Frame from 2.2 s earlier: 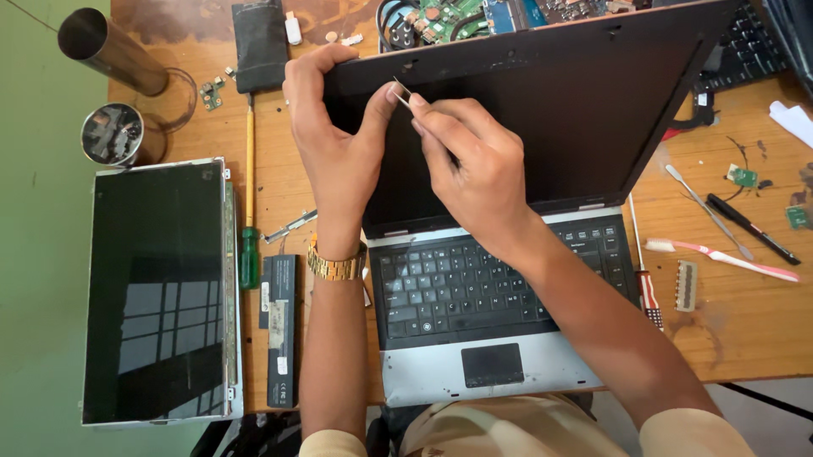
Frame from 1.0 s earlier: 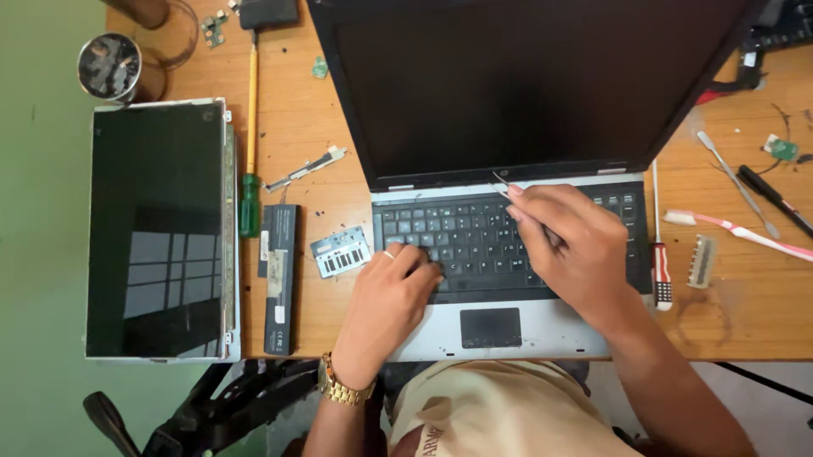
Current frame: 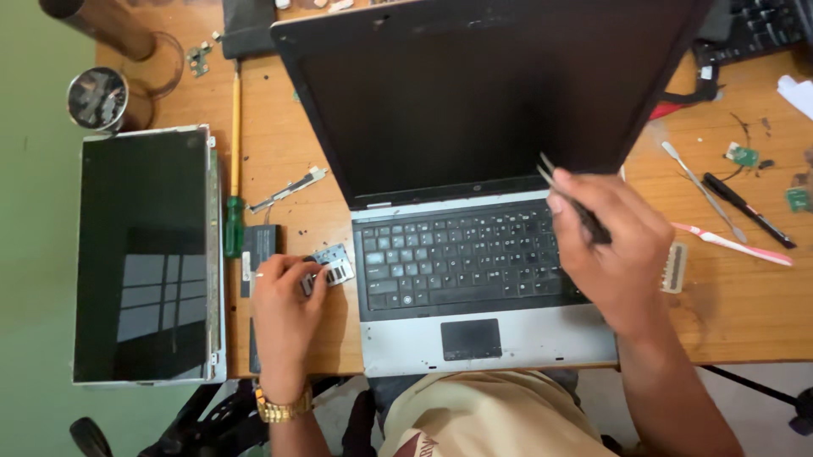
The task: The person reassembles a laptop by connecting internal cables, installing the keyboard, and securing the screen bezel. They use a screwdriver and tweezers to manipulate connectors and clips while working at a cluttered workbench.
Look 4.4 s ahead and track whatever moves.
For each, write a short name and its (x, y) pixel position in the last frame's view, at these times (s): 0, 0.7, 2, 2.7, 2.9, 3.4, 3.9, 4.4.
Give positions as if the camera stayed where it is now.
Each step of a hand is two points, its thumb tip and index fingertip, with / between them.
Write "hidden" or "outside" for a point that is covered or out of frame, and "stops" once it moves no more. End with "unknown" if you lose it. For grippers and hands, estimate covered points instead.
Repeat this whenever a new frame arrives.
metal tweezers: (568, 196) (608, 64) (597, 60) (592, 53) (596, 48) (607, 61) (630, 60) (638, 49)
left hand: (325, 270)/(315, 268) (544, 33)/outside (578, 13)/outside (580, 15)/outside (583, 17)/outside (589, 18)/outside (569, 18)/outside (606, 7)/(605, 10)
right hand: (560, 196)/(565, 175) (601, 70)/(599, 43) (587, 71)/(593, 43) (581, 68)/(590, 37) (583, 66)/(593, 36) (593, 79)/(602, 51) (615, 80)/(625, 53) (627, 74)/(635, 50)

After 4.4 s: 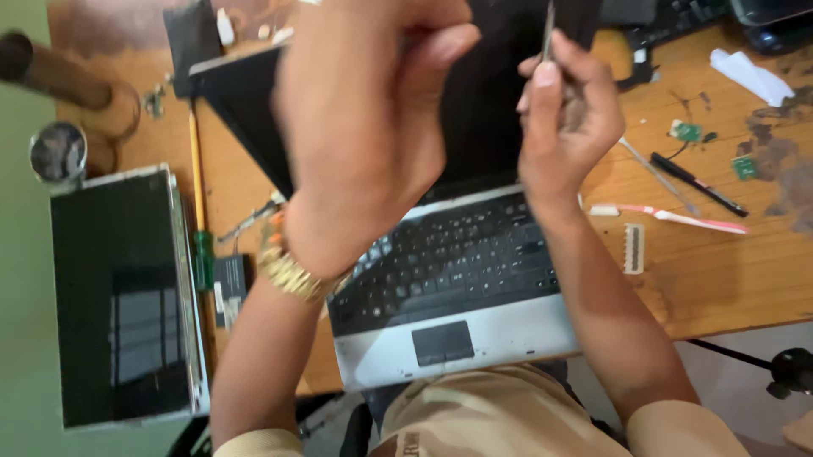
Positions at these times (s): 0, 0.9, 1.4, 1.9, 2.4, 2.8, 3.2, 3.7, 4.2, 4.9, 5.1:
metal tweezers: (547, 46) (621, 201) (687, 215) (677, 259) stops
screwdriver with stars-and-stripes handle: (591, 237) (591, 237) (591, 237) (591, 240) (599, 287) (604, 312) (623, 283) (610, 280) (612, 276) (629, 262) (637, 254)
left hand: (453, 25)/(444, 30) (296, 304)/(289, 298) (294, 298)/(292, 292) (299, 294)/(296, 290) (315, 276)/(310, 272) (342, 264)/(338, 257) (409, 250)/(405, 245) (568, 266)/(602, 245) (588, 269)/(594, 260) (578, 253)/(594, 234) (591, 273)/(595, 252)
right hand: (548, 69)/(550, 46) (619, 199)/(630, 182) (699, 230)/(716, 216) (601, 260)/(603, 250) (608, 306)/(611, 271) (605, 362)/(621, 309) (632, 319)/(639, 288) (616, 307)/(629, 278) (623, 320)/(645, 307) (653, 305)/(667, 294) (670, 296)/(689, 279)

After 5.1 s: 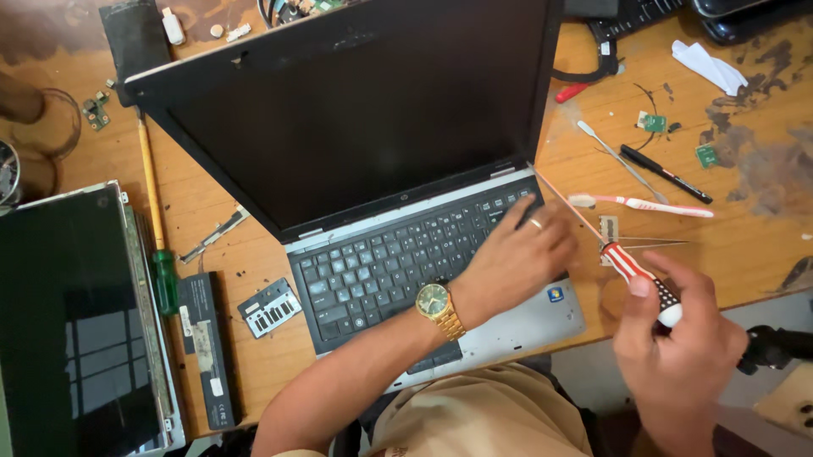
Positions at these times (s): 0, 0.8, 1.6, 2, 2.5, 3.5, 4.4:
screwdriver with stars-and-stripes handle: (605, 244) (609, 247) (579, 263) (587, 265) (595, 260) (603, 256) (584, 272)
left hand: (563, 263)/(565, 242) (566, 281)/(564, 279) (571, 259)/(572, 249) (567, 259)/(583, 242) (567, 261)/(595, 237) (556, 281)/(562, 272) (558, 259)/(578, 234)
right hand: (639, 281)/(657, 262) (635, 283)/(675, 250) (586, 313)/(621, 290) (601, 308)/(618, 294) (615, 306)/(627, 284) (623, 297)/(663, 283) (592, 322)/(640, 294)

